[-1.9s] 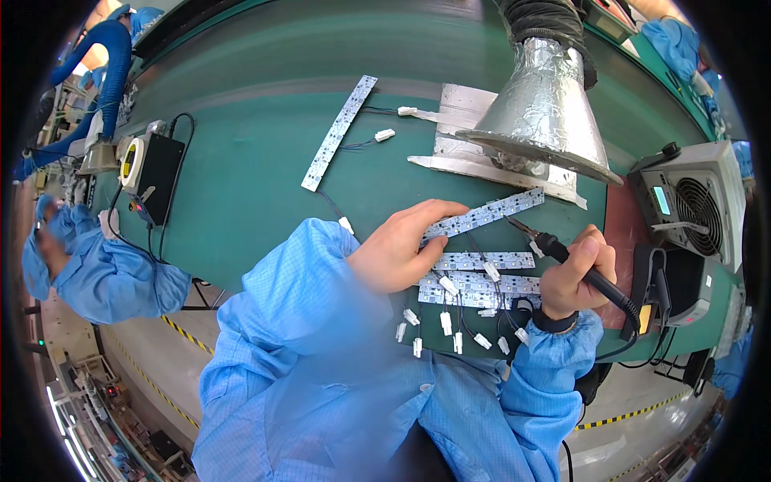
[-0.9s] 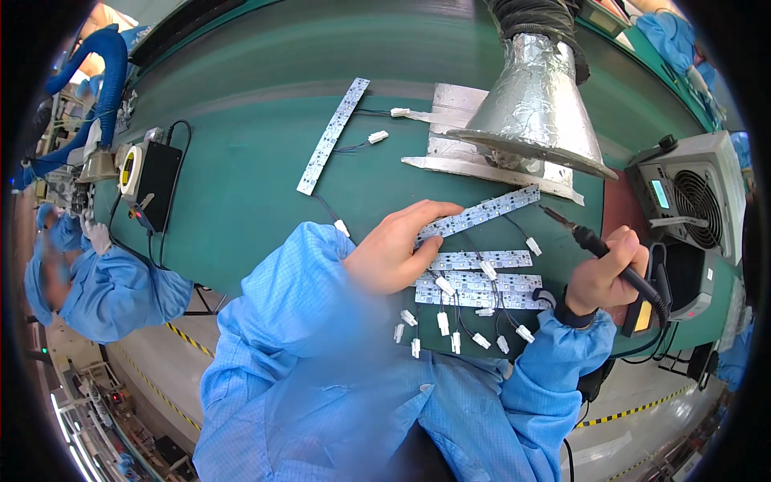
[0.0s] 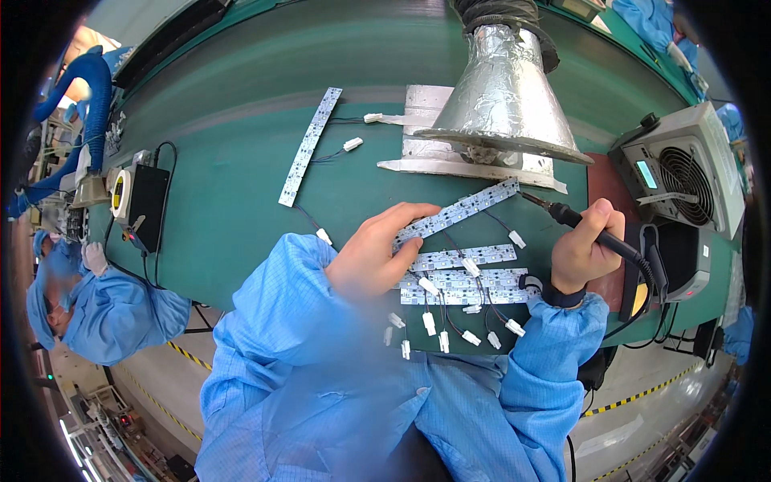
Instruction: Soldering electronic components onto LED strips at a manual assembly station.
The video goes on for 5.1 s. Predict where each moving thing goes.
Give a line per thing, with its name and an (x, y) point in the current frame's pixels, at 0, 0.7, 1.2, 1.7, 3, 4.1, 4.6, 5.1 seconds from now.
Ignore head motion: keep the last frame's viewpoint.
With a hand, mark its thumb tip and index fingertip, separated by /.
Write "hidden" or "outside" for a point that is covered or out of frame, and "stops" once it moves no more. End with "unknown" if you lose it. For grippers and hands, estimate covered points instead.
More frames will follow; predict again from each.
black soldering iron: (584, 225) (586, 227) (611, 227) (607, 224) (625, 239) (515, 283) (513, 281) (571, 257)
LED strip with wired connectors: (459, 210) (459, 210) (404, 220) (291, 131) (295, 140) stops
LED strip with wired connectors: (460, 257) (460, 257) (460, 257) (460, 257) (486, 219) (470, 212) stops
right hand: (601, 199)/(584, 221) (608, 201)/(589, 223) (641, 216)/(619, 230) (633, 207)/(610, 224) (654, 227)/(629, 239) (516, 262)/(521, 272) (517, 259)/(520, 271) (591, 233)/(575, 249)

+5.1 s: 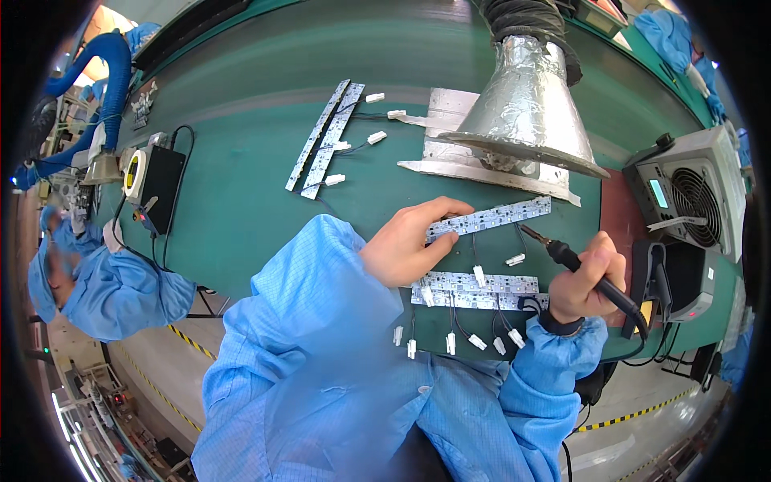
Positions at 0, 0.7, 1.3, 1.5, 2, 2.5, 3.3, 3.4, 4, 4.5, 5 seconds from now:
black soldering iron: (582, 269) (577, 265) (611, 260) (615, 254) (607, 248) (608, 248) (625, 247) (627, 246) (632, 248) (628, 245) (628, 242)
LED strip with wired connectors: (489, 218) (490, 219) (491, 219) (490, 219) (492, 218) (493, 218) (493, 219) (492, 219) (513, 266) (502, 313) (504, 303)
right hand: (603, 247)/(586, 262) (591, 240)/(577, 259) (637, 241)/(615, 262) (639, 232)/(618, 256) (628, 224)/(608, 245) (628, 224)/(607, 243) (650, 231)/(629, 245) (654, 230)/(631, 244) (657, 234)/(634, 243) (657, 232)/(632, 243) (654, 227)/(631, 237)

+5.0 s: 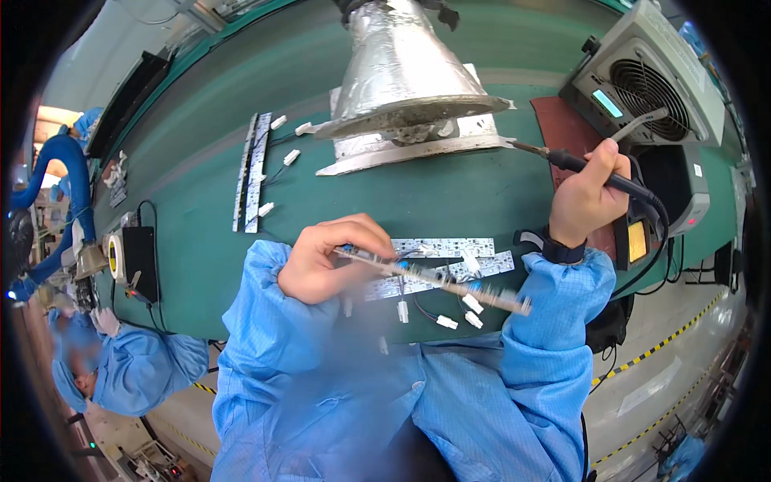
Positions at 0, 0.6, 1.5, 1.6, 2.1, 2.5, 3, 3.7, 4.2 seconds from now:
black soldering iron: (585, 169) (590, 173) (585, 170) (584, 169) (591, 191) (491, 247) (472, 247) (497, 236) (526, 212)
LED strip with wired connectors: (431, 280) (245, 224) (239, 179) stops
LED strip with wired connectors: (431, 248) (431, 248) (431, 248) (431, 248) (414, 188) stops
left hand: (379, 271)/(384, 256) (241, 277)/(228, 246) (286, 226)/(280, 203) (362, 257)/(363, 223) (394, 220)/(398, 191) stops
right hand: (609, 142)/(588, 162) (615, 147)/(592, 171) (603, 141)/(583, 163) (604, 142)/(584, 164) (621, 170)/(598, 193) (505, 228)/(505, 238) (473, 227)/(481, 237) (508, 214)/(509, 230) (537, 181)/(533, 206)

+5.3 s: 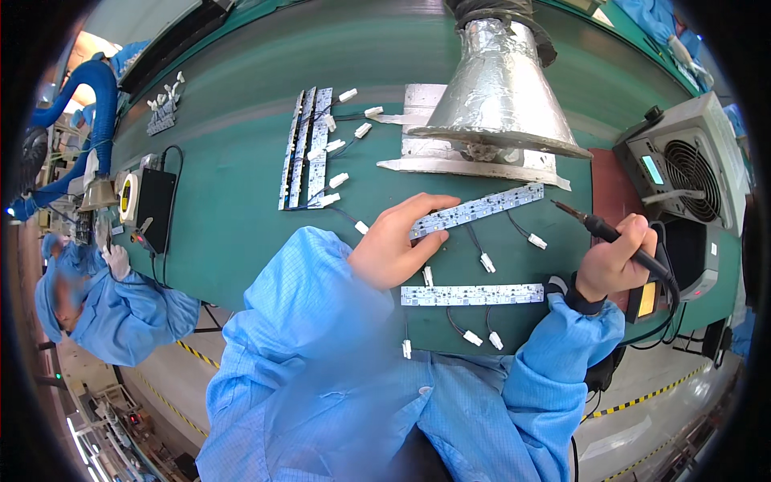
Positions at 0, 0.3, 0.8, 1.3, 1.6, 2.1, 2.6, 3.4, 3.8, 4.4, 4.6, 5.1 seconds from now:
black soldering iron: (616, 239) (606, 232) (603, 229) (602, 230) (626, 234) (623, 230) (618, 227) (622, 237) (563, 275) (521, 287) (518, 284) (515, 283)
LED strip with wired connectors: (478, 208) (477, 207) (476, 208) (477, 209) (478, 211) (334, 222) (281, 149) stops
LED strip with wired connectors: (472, 294) (472, 294) (472, 294) (472, 294) (472, 294) (472, 294) (472, 294) (478, 268) (473, 215) stops
left hand: (440, 234)/(454, 202) (439, 234)/(452, 202) (440, 234)/(451, 204) (439, 234)/(449, 205) (439, 237)/(454, 206) (298, 271)/(285, 237) (284, 182)/(274, 166) (440, 285)/(450, 258) (440, 246)/(448, 212) stops
right hand: (640, 218)/(619, 237) (630, 208)/(608, 229) (624, 203)/(603, 223) (620, 203)/(603, 218) (653, 218)/(630, 231) (650, 217)/(631, 232) (646, 208)/(624, 224) (651, 220)/(630, 237) (587, 261)/(572, 270) (526, 266)/(529, 276) (524, 265)/(527, 274) (519, 264)/(524, 272)

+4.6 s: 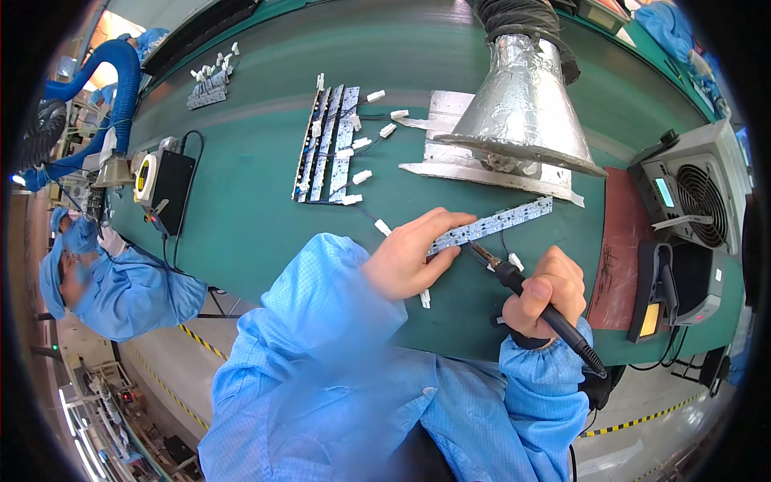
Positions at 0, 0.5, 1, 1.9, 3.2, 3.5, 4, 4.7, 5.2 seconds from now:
black soldering iron: (529, 293) (526, 291) (577, 270) (573, 263) (608, 245) (608, 246) (630, 248) (619, 248) (613, 256)
LED strip with wired connectors: (313, 143) (313, 143) (313, 143) (313, 143) (313, 143) (313, 143) (313, 143) (313, 143) (327, 123)
LED strip with wired connectors: (304, 143) (304, 143) (304, 143) (304, 143) (304, 143) (304, 143) (304, 143) (304, 143) (320, 120)
LED strip with wired connectors: (492, 224) (490, 225) (491, 223) (495, 225) (505, 226) (507, 229) (498, 237) (299, 145) (312, 120)
LED strip with wired connectors: (343, 142) (343, 142) (343, 142) (343, 142) (343, 142) (343, 142) (343, 142) (343, 142) (356, 133)
left hand: (450, 252)/(469, 220) (450, 252)/(469, 219) (453, 253)/(469, 219) (454, 253)/(466, 221) (454, 252)/(465, 220) (454, 252)/(466, 221) (447, 258)/(457, 224) (296, 174)/(293, 151) (355, 200)/(332, 140)
right hand: (535, 274)/(538, 283) (531, 273)/(534, 282) (600, 249)/(585, 270) (591, 240)/(578, 263) (630, 220)/(610, 239) (629, 221)/(609, 240) (657, 235)/(635, 247) (646, 230)/(626, 248) (640, 235)/(622, 259)

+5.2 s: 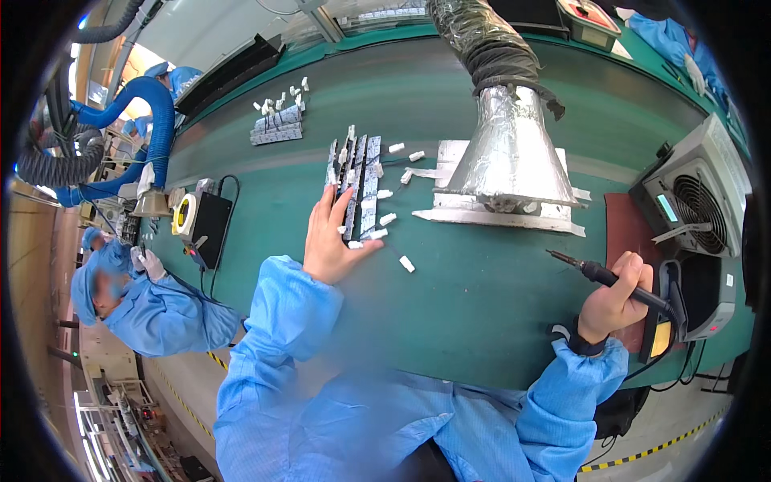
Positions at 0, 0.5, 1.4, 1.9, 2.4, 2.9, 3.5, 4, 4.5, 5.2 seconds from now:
black soldering iron: (611, 281) (611, 281) (605, 275) (598, 279) (618, 289) (673, 396) (686, 356) (689, 345) (685, 337) (685, 337)
LED strip with wired connectors: (354, 187) (437, 98) (437, 98) (437, 98) (437, 98) (437, 98) (437, 98) (437, 98) (437, 98) hidden
LED strip with wired connectors: (346, 178) (425, 98) (425, 98) (425, 98) (425, 98) (425, 98) (425, 98) (425, 98) (425, 98) hidden
LED strip with wired connectors: (340, 176) (415, 99) (415, 99) (415, 99) (415, 99) (415, 99) (415, 99) (415, 99) (415, 99) hidden
LED strip with wired connectors: (331, 178) (406, 100) (406, 100) (406, 100) (406, 100) (406, 100) (406, 100) (406, 100) (406, 100) hidden
LED strip with wired connectors: (370, 187) (449, 97) (449, 97) (449, 97) (449, 97) (449, 97) (449, 97) (449, 97) (449, 97) hidden
bunch of wired LED strips: (277, 125) (277, 125) (284, 109) (243, 138) (272, 233) (475, 312) (472, 312) (473, 302) stops
left hand: (376, 243)/(353, 190) (348, 128)/(344, 113) (296, 112)/(286, 114) (236, 119)/(235, 119) (251, 246)/(266, 198) (434, 324)/(473, 292) (424, 293)/(438, 265) (424, 282)/(435, 263) (423, 279)/(431, 264) (419, 275)/(427, 265)
right hand: (636, 256)/(620, 283) (642, 260)/(627, 287) (636, 255)/(623, 282) (622, 243)/(609, 272) (638, 249)/(625, 272) (697, 387)/(688, 379) (699, 341)/(685, 342) (690, 327)/(689, 327) (601, 398)/(596, 399) (514, 394)/(516, 393)

